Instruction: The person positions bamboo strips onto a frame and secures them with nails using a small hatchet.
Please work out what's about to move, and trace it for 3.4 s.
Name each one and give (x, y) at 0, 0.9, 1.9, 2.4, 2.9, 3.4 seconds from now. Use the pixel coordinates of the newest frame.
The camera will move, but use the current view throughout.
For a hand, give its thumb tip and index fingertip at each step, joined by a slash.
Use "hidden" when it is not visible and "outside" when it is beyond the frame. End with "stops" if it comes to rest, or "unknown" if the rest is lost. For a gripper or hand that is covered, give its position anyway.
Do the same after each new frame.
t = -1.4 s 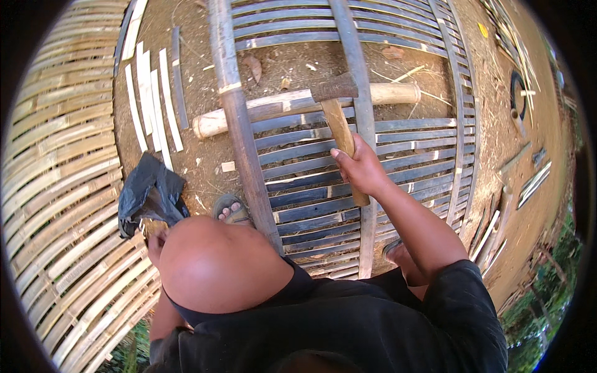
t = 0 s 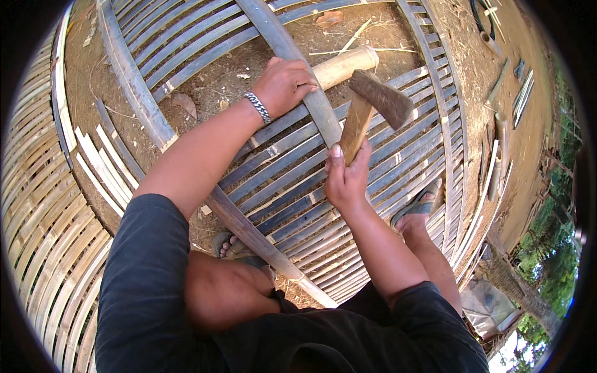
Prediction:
small hatchet with wooden handle: (361, 114) (370, 123) (368, 112) (372, 139) (345, 109) (363, 103)
left hand: (313, 88)/(310, 86) (310, 42)/(314, 20) (304, 43)/(312, 19) unknown
right hand: (332, 148)/(345, 129) (331, 148)/(347, 129) (334, 146)/(347, 135) (332, 144)/(345, 133) (336, 143)/(348, 133) (358, 132)/(362, 116)

